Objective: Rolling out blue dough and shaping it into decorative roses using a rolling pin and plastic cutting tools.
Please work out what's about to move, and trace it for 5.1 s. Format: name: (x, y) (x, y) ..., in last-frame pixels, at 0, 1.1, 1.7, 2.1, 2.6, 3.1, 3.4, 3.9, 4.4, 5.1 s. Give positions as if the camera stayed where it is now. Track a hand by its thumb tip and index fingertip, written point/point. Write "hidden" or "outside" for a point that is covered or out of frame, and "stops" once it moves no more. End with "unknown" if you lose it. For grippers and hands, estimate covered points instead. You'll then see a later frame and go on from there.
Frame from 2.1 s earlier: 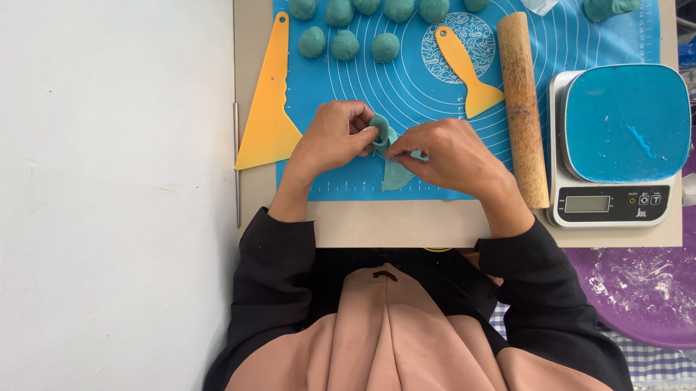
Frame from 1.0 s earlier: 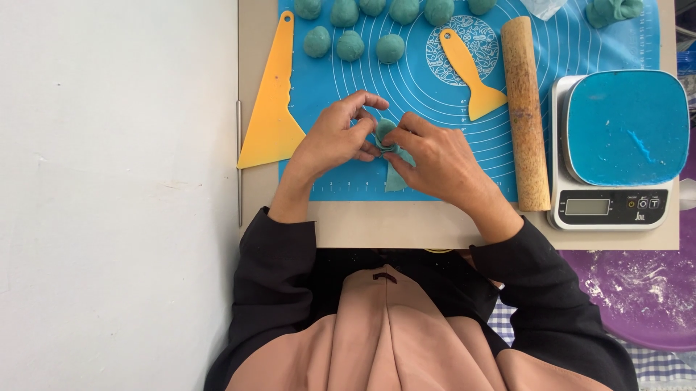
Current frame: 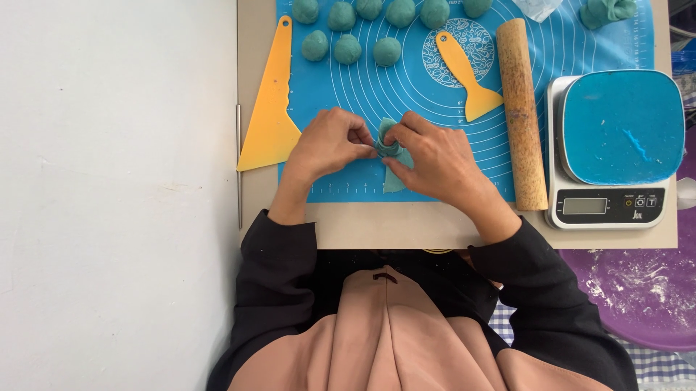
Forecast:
flat blue dough petal: (394, 178) (394, 178) (394, 178) (394, 178) (394, 178) (407, 175) (405, 174) (409, 168) (388, 166) (385, 158)
left hand: (375, 152)/(366, 148) (380, 194)/(384, 196) (385, 176)/(388, 175) (373, 185)/(378, 182) (373, 191)/(389, 184) (394, 176)/(401, 172) (392, 186)/(403, 171) (394, 179)/(403, 166) (376, 171)/(381, 162) (365, 136)/(370, 127)
right hand: (393, 159)/(393, 144) (396, 158)/(394, 147) (396, 158)/(392, 147) (431, 140)/(428, 130) (405, 153)/(392, 146) (393, 156)/(392, 150) (391, 157)/(391, 147) (390, 156)/(391, 146) (392, 157)/(388, 147) (370, 174)/(389, 141)

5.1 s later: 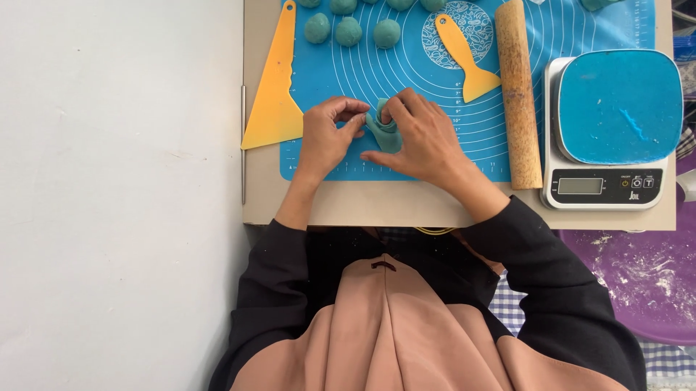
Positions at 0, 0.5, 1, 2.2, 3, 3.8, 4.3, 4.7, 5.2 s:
blue dough rose: (384, 119) (382, 122) (383, 120) (380, 115) (386, 117) (384, 116) (384, 115) (384, 112) (383, 102)
left hand: (363, 116)/(369, 107) (368, 119)/(377, 102) (368, 119)/(372, 118) (361, 135)/(367, 129) (371, 115)/(368, 115) (379, 112)/(380, 104) (378, 113)/(381, 106) (381, 109)/(383, 103) (382, 100)/(382, 97)
right hand: (369, 154)/(386, 121) (370, 142)/(387, 124) (382, 136)/(386, 124) (396, 138)/(380, 119) (399, 137)/(387, 126) (403, 133)/(395, 133) (408, 107)/(399, 95) (401, 110)/(391, 90) (387, 115)/(385, 113)

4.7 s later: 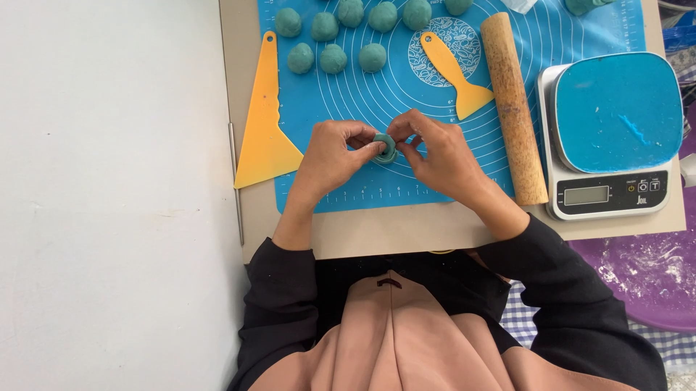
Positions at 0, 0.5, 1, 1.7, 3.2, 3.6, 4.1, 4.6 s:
left hand: (382, 147)/(382, 140) (381, 138)/(381, 132) (378, 137)/(373, 125) (382, 161)/(372, 166) (376, 168)/(370, 169) (371, 169)/(367, 171) (367, 158)/(366, 154) (362, 150)/(364, 154)
right hand: (402, 145)/(391, 129) (389, 154)/(387, 154) (392, 155)/(392, 156) (399, 155)/(397, 162) (389, 159)/(398, 161) (398, 162)/(399, 159) (394, 156)/(397, 151) (396, 154)/(398, 152)

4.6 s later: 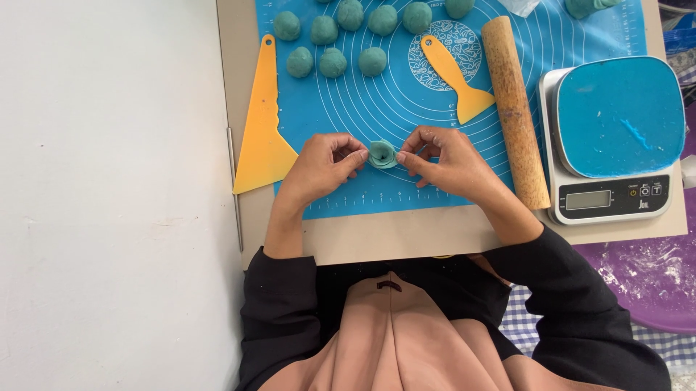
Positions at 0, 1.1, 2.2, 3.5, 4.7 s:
blue dough rose: (382, 154) (383, 155) (383, 156) (384, 147) (396, 145)
thin metal sculpting tool: (235, 189) (235, 189) (235, 189) (225, 187) (189, 222)
left hand: (366, 155)/(367, 159) (380, 177)/(373, 177) (361, 151)/(364, 152) (255, 238)/(238, 222) (273, 252)/(266, 249)
right hand: (400, 160)/(403, 157) (396, 172)/(401, 170) (413, 139)/(412, 137) (386, 162)/(373, 115) (390, 164)/(390, 109)

